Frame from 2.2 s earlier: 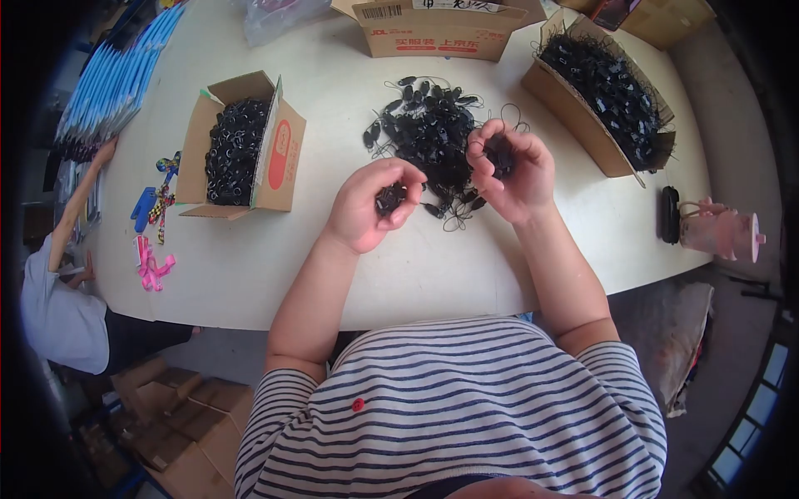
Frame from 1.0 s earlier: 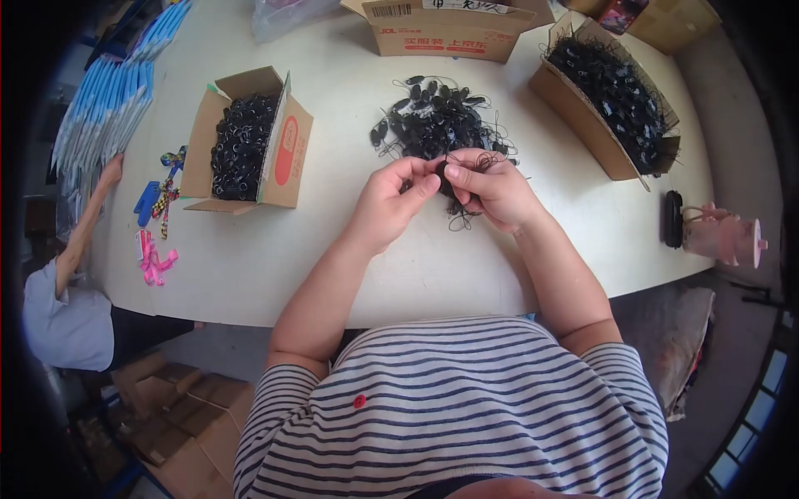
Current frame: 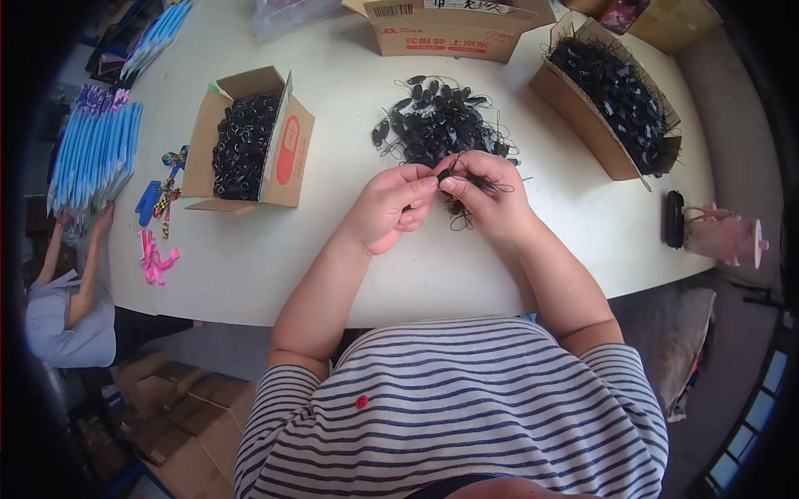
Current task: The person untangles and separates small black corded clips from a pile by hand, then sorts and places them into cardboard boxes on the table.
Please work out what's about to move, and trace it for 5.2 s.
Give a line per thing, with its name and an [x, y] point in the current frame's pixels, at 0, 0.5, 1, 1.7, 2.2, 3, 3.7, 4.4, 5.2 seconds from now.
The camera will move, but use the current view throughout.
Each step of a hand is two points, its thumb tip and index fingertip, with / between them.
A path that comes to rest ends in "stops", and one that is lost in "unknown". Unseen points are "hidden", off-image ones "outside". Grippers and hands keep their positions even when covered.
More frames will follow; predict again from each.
handful of black clasps: [407, 207] [403, 203] hidden hidden hidden [419, 186] [423, 196] [427, 208] [412, 191]
bunch of black corded clips: [472, 180] [493, 145] [497, 158] [497, 164] [498, 167] [492, 166] [490, 170] [495, 178] [551, 76]
black corded clip: [376, 137] [376, 137] [376, 137] [388, 137] [394, 140] [451, 169] [459, 168] [465, 171] hidden
left hand: [427, 180]/[440, 177] [420, 171]/[428, 178] [358, 126]/[372, 132] [387, 138]/[378, 133] [404, 149]/[390, 144] [451, 175]/[448, 175] [440, 172]/[449, 173] [444, 174]/[454, 176] [414, 157]/[423, 177]
right hand: [444, 183]/[446, 178] [480, 140]/[474, 144] [494, 126]/[481, 130] [487, 137]/[477, 140] [482, 140]/[472, 143] [462, 163]/[461, 164] [454, 177]/[452, 166] [463, 178]/[462, 166] [551, 42]/[533, 47]

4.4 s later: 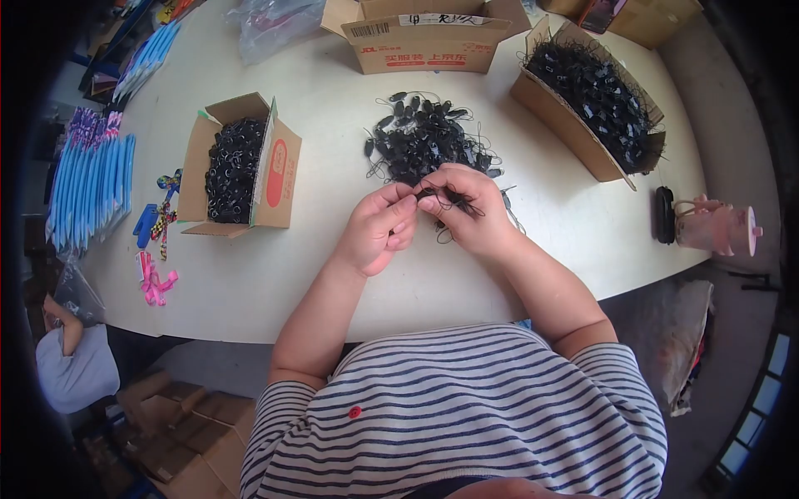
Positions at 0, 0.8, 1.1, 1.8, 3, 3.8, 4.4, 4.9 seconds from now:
handful of black clasps: [392, 231] [377, 216] [376, 214] [379, 213] [390, 208] [395, 225] hidden hidden
bunch of black corded clips: [456, 198] [511, 91] outside hidden hidden hidden hidden hidden
black corded clip: hidden hidden hidden [428, 92] [418, 192] stops
left hand: [407, 197]/[417, 198] [377, 183]/[386, 203] [375, 181]/[388, 200] [378, 180]/[392, 195] [414, 197]/[418, 199] [406, 197]/[410, 199] stops
right hand: [425, 201]/[423, 189] [510, 55]/[491, 63] outside [431, 95]/[428, 91] [426, 197]/[424, 189] [427, 207]/[423, 195] [428, 204]/[422, 196] [428, 199]/[427, 190]

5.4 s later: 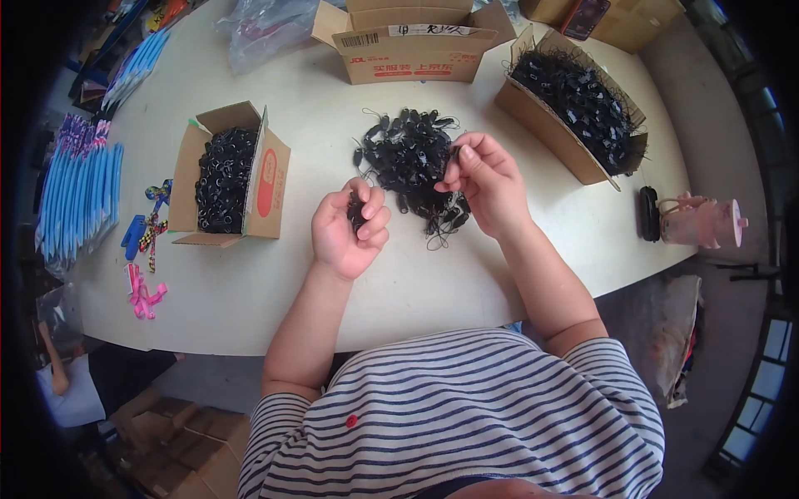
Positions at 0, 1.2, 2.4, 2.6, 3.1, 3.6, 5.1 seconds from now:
handful of black clasps: [357, 212] [372, 223] hidden hidden hidden [370, 224] [385, 222]
black corded clip: hidden [457, 160] [415, 205] [416, 205] [416, 207] [520, 146] hidden
left hand: [350, 190]/[360, 200] [371, 189]/[387, 205] [398, 201]/[402, 212] [399, 205]/[400, 211] [398, 207]/[400, 211] [367, 201]/[376, 206] [407, 210]/[416, 214]
right hand: [466, 148]/[448, 138] [455, 165]/[462, 160] [416, 216]/[411, 200] [414, 219]/[411, 202] [414, 216]/[410, 203] [529, 132]/[520, 132] [417, 205]/[412, 199]

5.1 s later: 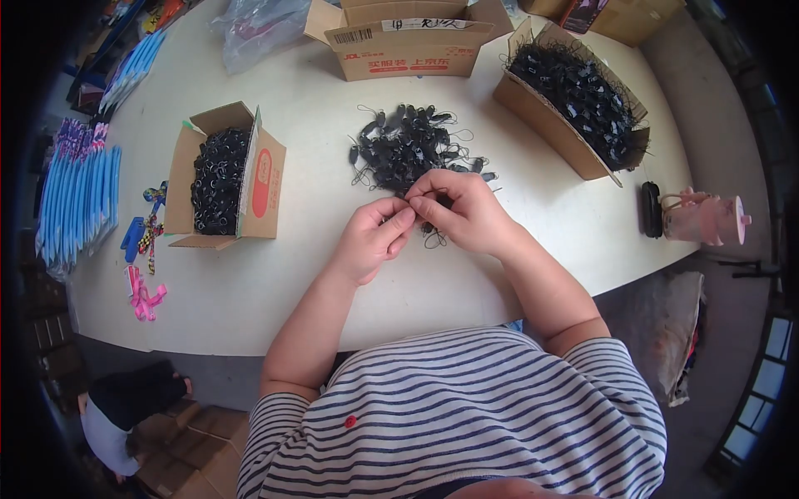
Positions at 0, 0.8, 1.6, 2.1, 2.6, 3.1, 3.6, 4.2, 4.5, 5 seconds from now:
handful of black clasps: [386, 221] [385, 234] [376, 229] [371, 224] [375, 227] [387, 239] [381, 240] [380, 237] [380, 236] [369, 225]
black corded clip: [411, 201] [411, 201] [457, 155] hidden hidden hidden hidden hidden hidden hidden
black corded clip: [488, 202] [488, 202] [488, 202] [488, 202] [486, 200] [464, 209] [413, 212] [411, 206] [409, 206] [466, 139]
left hand: [407, 209]/[417, 213] [394, 201]/[403, 209] [381, 198]/[389, 206] [370, 195]/[386, 200] [378, 199]/[397, 201] [394, 208]/[416, 217] [398, 211]/[406, 217] [391, 206]/[402, 206] [392, 206]/[398, 207] [368, 202]/[376, 213]
right hand: [417, 203]/[413, 198] [407, 212]/[409, 203] [458, 156]/[451, 156] [537, 113]/[523, 105] [487, 213]/[497, 207] [472, 222]/[475, 207] [424, 225]/[415, 207] [414, 216]/[411, 202] [413, 215]/[410, 202] [459, 108]/[452, 112]

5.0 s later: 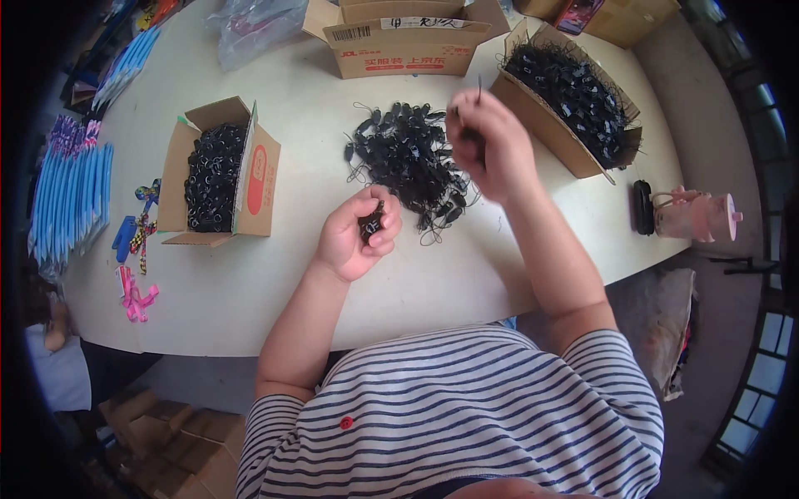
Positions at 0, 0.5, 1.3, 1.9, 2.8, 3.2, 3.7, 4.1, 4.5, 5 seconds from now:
black corded clip: hidden hidden [420, 113] [403, 198] [409, 203] stops
left hand: [370, 199]/[378, 210] [356, 195]/[370, 201] [366, 188]/[374, 207] [379, 187]/[395, 203] [395, 207]/[400, 207] [394, 206]/[399, 205] [396, 206]/[398, 208] [387, 200]/[393, 204] [395, 206]/[397, 208] [397, 199]/[397, 206]
right hand: [462, 106]/[454, 110] outside [428, 122]/[420, 111] [418, 206]/[411, 191] [414, 214]/[410, 198] stops

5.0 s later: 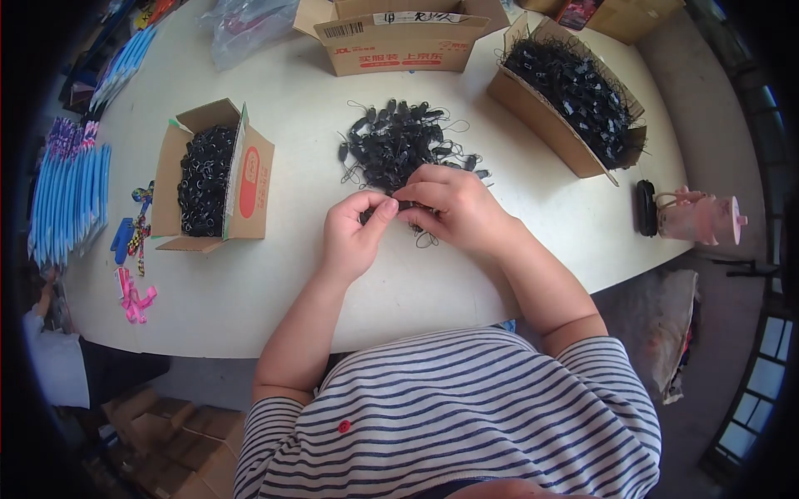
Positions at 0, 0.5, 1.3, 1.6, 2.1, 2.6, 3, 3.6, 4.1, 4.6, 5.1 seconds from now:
handful of black clasps: [366, 217] [366, 217] [362, 215] [362, 215] [356, 212] [346, 217] [345, 215] [346, 215] [367, 231] [374, 237] [373, 240]
black corded clip: [404, 205] [400, 204] [396, 201] [397, 202] [393, 201] [462, 137] [502, 139] hidden hidden hidden hidden
black corded clip: hidden hidden hidden hidden hidden hidden [478, 179] [473, 166] [443, 181] [406, 215] [407, 211]
left hand: [392, 201]/[394, 209] [390, 202]/[395, 206] [387, 202]/[388, 207] [387, 202]/[388, 207] [379, 194]/[384, 204] [340, 185]/[351, 197] [337, 181]/[346, 199] [339, 183]/[349, 200] [369, 196]/[387, 203] [391, 219]/[402, 211] [392, 211]/[396, 213]
right hand: [411, 217]/[406, 197] [411, 214]/[402, 197] [406, 210]/[398, 194] [407, 210]/[401, 195] [404, 208]/[399, 193] [478, 128]/[455, 125] [501, 120]/[486, 103] [490, 164]/[472, 156] [448, 192]/[446, 178] [413, 222]/[411, 209] [410, 225]/[412, 210]

